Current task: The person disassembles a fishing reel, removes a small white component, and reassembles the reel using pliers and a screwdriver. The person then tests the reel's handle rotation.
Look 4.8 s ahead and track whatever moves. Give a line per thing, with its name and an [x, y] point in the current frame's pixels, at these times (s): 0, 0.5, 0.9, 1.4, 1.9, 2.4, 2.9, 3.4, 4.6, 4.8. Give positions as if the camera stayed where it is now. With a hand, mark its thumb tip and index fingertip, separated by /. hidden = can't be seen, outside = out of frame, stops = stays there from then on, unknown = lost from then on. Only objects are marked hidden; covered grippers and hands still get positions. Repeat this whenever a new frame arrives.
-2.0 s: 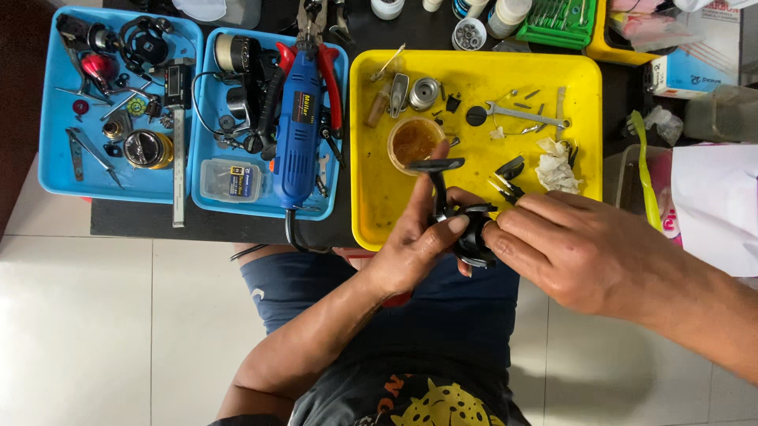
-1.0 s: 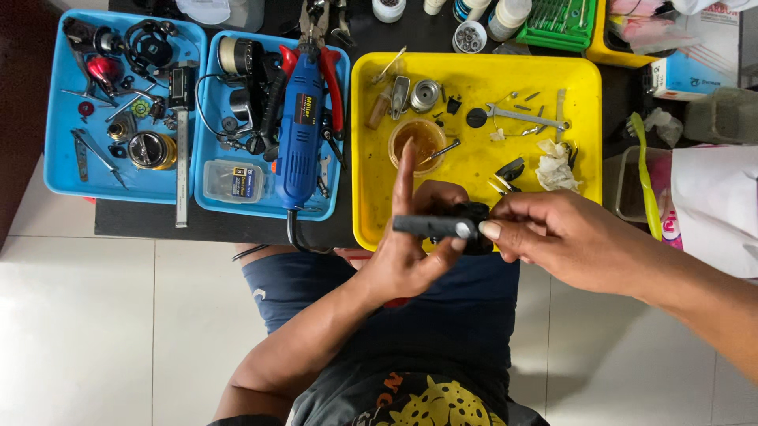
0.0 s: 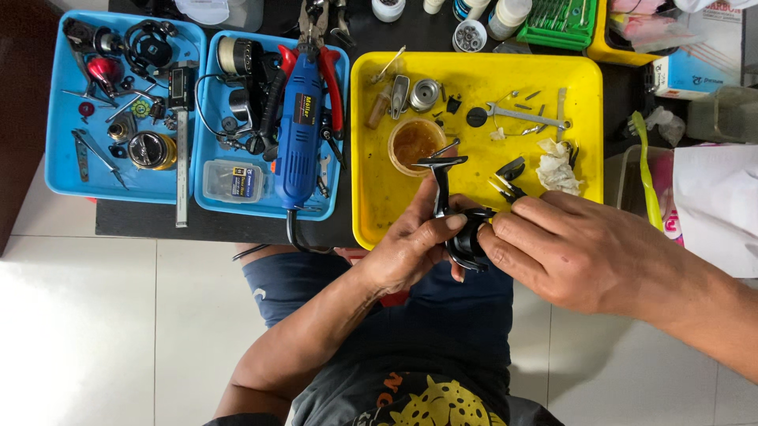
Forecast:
black fishing reel body: [462, 232] [464, 234] [469, 239] [457, 221] [456, 227] [452, 219] [456, 221] [464, 221] [468, 238] [468, 234]
left hand: [461, 220]/[452, 150] [461, 222]/[463, 163] [468, 226]/[475, 172] [461, 226]/[414, 142] [454, 267]/[424, 183] [453, 218]/[413, 135] [458, 223]/[427, 139] [463, 232]/[408, 141] [463, 218]/[479, 151] [463, 216]/[474, 150]
right hand: [497, 236]/[491, 227] [503, 243]/[488, 229] [506, 250]/[496, 238] [491, 233]/[494, 233] [491, 231]/[489, 244] [490, 236]/[496, 209] [508, 223]/[498, 221] [492, 234]/[489, 228] [492, 256]/[486, 236] [497, 248]/[491, 229]

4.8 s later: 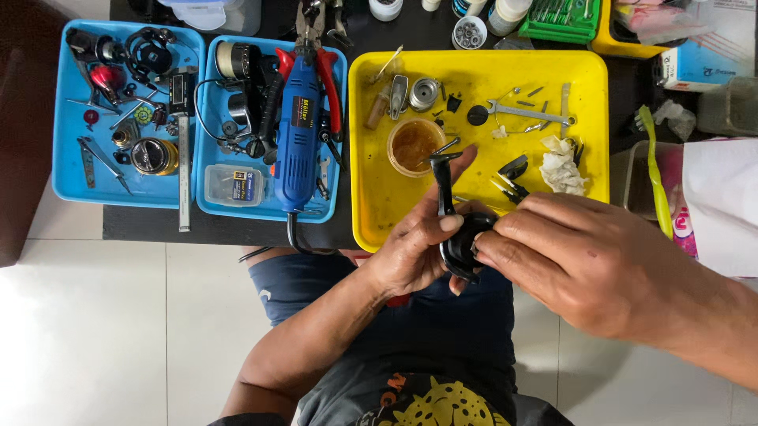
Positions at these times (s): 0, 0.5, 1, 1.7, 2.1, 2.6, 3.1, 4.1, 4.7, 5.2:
black fishing reel body: [462, 238] [452, 220] [446, 227] [453, 219] [461, 219] [451, 214] [448, 213] [467, 237] [455, 227] [454, 222]
left hand: [458, 219]/[470, 151] [454, 222]/[396, 138] [458, 238]/[414, 199] [451, 207]/[454, 139] [463, 205]/[472, 145] [456, 206]/[421, 122] [446, 212]/[400, 122] [465, 220]/[480, 150] [444, 220]/[431, 127] [450, 226]/[411, 125]
right hand: [490, 252]/[484, 234] [483, 229]/[484, 222] [484, 225]/[481, 230] [510, 215]/[497, 212] [515, 228]/[496, 217] [485, 229]/[494, 225] [485, 245]/[495, 220] [501, 256]/[485, 235] [487, 247]/[477, 227] [491, 237]/[488, 226]

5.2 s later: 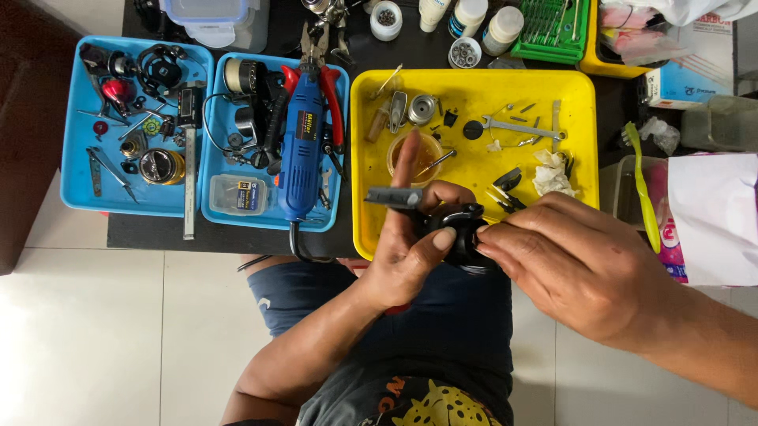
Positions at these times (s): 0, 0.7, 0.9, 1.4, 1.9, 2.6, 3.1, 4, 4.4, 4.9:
left hand: [449, 234]/[412, 140] [459, 226]/[468, 161] [456, 230]/[418, 135] [453, 229]/[415, 136] [466, 250]/[441, 222] [458, 244]/[411, 148] [461, 255]/[405, 168] [461, 236]/[422, 141] [460, 251]/[414, 152] [456, 230]/[442, 148]
right hand: [487, 245]/[485, 234] [504, 257]/[483, 239] [496, 242]/[489, 234] [492, 243]/[481, 230] [488, 232]/[482, 228] [487, 244]/[498, 231] [487, 250]/[498, 244] [496, 244]/[496, 234] [490, 250]/[503, 253] [494, 252]/[485, 235]

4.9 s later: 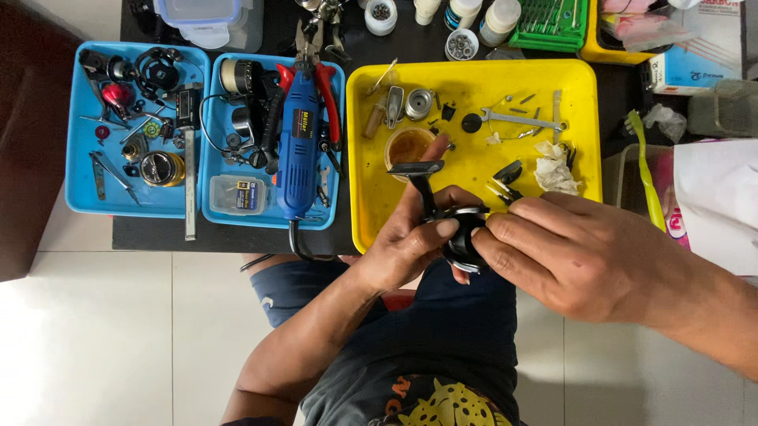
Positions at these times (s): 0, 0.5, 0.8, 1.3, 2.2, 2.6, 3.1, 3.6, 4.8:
black fishing reel body: [456, 231] [457, 225] [446, 231] [444, 227] [440, 229] [439, 229] [444, 226] [442, 231] [438, 225]
left hand: [451, 225]/[437, 142] [457, 232]/[399, 139] [464, 246]/[403, 177] [438, 233]/[387, 148] [445, 234]/[416, 143] [442, 232]/[412, 143] [450, 213]/[440, 198] [442, 266]/[408, 180] [443, 238]/[388, 154]
right hand: [490, 246]/[481, 229] [487, 224]/[488, 215] [487, 225]/[492, 225] [485, 237]/[485, 212] [477, 244]/[484, 234] [464, 250]/[481, 232] [487, 242]/[466, 229] [474, 232]/[484, 244] [471, 238]/[480, 234]

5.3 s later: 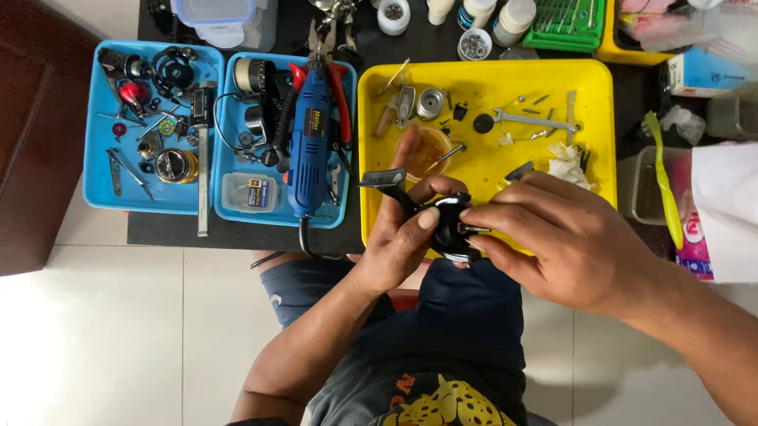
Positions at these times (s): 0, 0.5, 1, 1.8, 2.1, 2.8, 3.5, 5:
black fishing reel body: [443, 225] [447, 219] [437, 217] [397, 192] [409, 181] [446, 180] [411, 194] [436, 196]
silver reel spool: [430, 104] [430, 104] [430, 104] [424, 102] [489, 95] [498, 176] [439, 193] [463, 195]
round black drag knob: [483, 123] [483, 123] [483, 123] [483, 123] [483, 123] [483, 123] [483, 123] [491, 193]
left hand: [432, 212]/[410, 133] [445, 226]/[422, 139] [456, 229]/[399, 157] [380, 195]/[391, 140] [404, 177]/[396, 129] [454, 187]/[436, 112] [411, 194]/[421, 156] [453, 212]/[447, 181]
right hand: [472, 238]/[465, 216] [471, 228]/[471, 212] [468, 212]/[476, 200] [435, 123]/[416, 95] [495, 121]/[487, 77] [505, 205]/[496, 154] [484, 195]/[488, 215] [498, 193]/[489, 175]

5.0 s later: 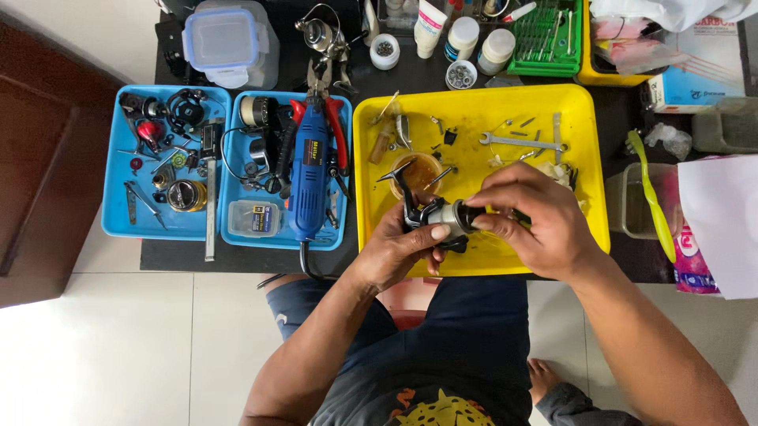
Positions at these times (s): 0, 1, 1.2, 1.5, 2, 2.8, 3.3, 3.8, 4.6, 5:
black fishing reel body: [426, 219] [422, 242] [415, 237] [419, 251] [409, 240] [420, 244] [410, 234] [414, 233] [410, 246] [409, 242]
silver reel spool: [450, 218] [452, 241] [447, 245] [450, 250] [442, 243] [449, 239] [440, 236] [446, 238] [441, 252] [437, 247]
round black drag knob: [471, 215] [471, 238] [467, 246] [464, 249] [458, 244] [463, 239] [462, 238] [464, 237] [457, 252] [455, 248]
left hand: [443, 234]/[437, 205] [444, 266]/[437, 224] [438, 269]/[437, 229] [438, 275]/[435, 231] [434, 270]/[428, 228] [442, 262]/[435, 224] [439, 257]/[424, 217] [440, 262]/[431, 219] [437, 276]/[427, 235] [434, 262]/[426, 227]
right hand: [479, 215]/[469, 199] [476, 222]/[475, 241] [473, 255]/[467, 232] [468, 239]/[484, 262] [462, 249]/[473, 248] [465, 233]/[472, 265] [466, 224]/[467, 232] [471, 247]/[460, 219] [471, 252]/[463, 259] [461, 254]/[466, 249]

